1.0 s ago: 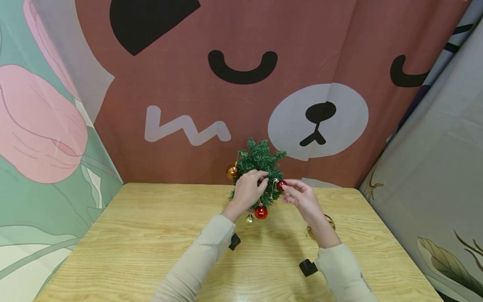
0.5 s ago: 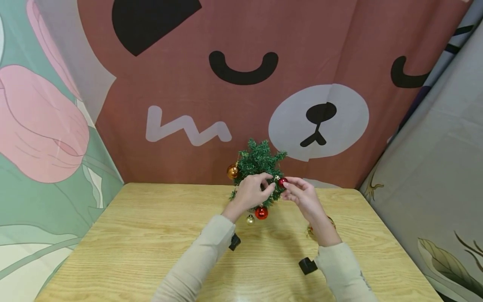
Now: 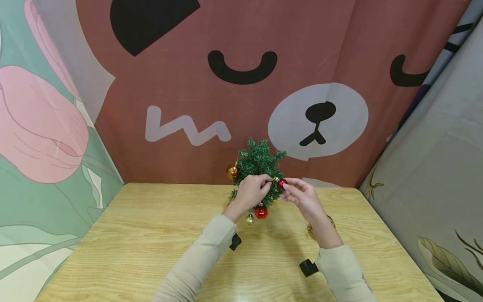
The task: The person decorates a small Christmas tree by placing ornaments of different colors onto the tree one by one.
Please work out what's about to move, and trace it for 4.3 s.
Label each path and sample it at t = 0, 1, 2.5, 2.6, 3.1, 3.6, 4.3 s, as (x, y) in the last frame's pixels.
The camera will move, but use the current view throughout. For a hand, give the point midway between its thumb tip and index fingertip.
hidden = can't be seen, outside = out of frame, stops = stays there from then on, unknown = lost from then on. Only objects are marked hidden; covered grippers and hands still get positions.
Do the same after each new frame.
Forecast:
small dark red ball ornament: (281, 184) (276, 196) (271, 193) stops
left hand: (275, 182) (275, 175) (276, 173) (275, 173) (275, 173) (272, 173) (271, 175)
right hand: (286, 183) (280, 196) (280, 187) (279, 183) (276, 176) (276, 173) (274, 172)

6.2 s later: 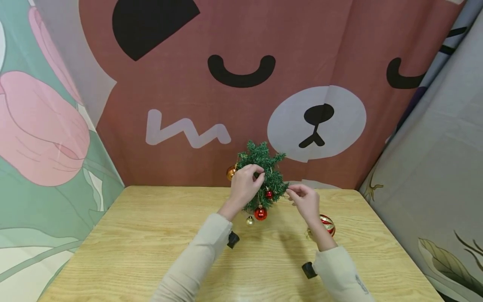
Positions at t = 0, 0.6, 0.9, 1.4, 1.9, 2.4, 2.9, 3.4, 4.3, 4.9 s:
left hand: (266, 173) (265, 161) stops
right hand: (290, 189) (298, 197) (300, 198) (307, 202) (310, 204) (313, 208) (319, 218) (327, 223) (331, 226) (330, 226)

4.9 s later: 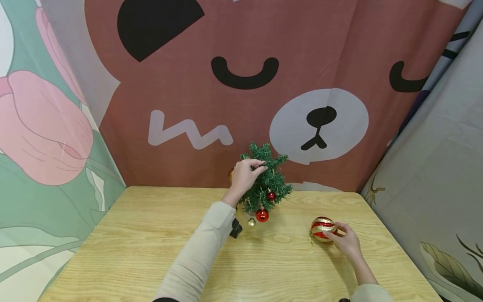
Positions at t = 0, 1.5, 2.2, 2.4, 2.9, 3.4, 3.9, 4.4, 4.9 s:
large red and gold striped ball ornament: (324, 229) (325, 229) (320, 225) (320, 224) (317, 218) (309, 211) (305, 206) (301, 199) (297, 190)
right hand: (332, 228) (336, 232) (332, 229) (331, 228) (328, 221) (321, 214) (316, 208) (313, 202) (309, 194)

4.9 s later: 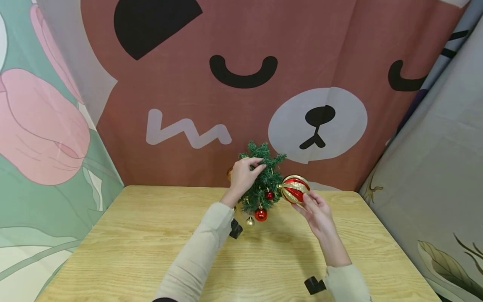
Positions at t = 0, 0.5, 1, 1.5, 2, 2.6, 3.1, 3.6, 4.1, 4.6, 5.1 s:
large red and gold striped ball ornament: (295, 190) (293, 185) (291, 182) (290, 180) (289, 180) (287, 182) (286, 187) (282, 192) (271, 198) stops
left hand: (267, 162) (267, 161) (263, 160) (269, 169) (276, 176) (272, 177) (271, 171) (274, 171) stops
right hand: (307, 193) (304, 188) (302, 184) (301, 182) (300, 181) (299, 182) (297, 187) (292, 194) (295, 191) (285, 183) (276, 177)

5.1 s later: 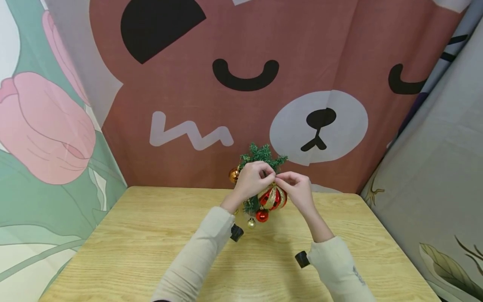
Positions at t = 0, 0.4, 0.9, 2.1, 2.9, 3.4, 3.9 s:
large red and gold striped ball ornament: (272, 197) (271, 197) (271, 197) (272, 185) (269, 186) (272, 188) (273, 187)
left hand: (276, 176) (273, 175) (268, 177) (266, 163) (266, 162) (269, 166) (268, 169)
right hand: (277, 178) (275, 178) (276, 178) (272, 162) (272, 162) (272, 166) (276, 167)

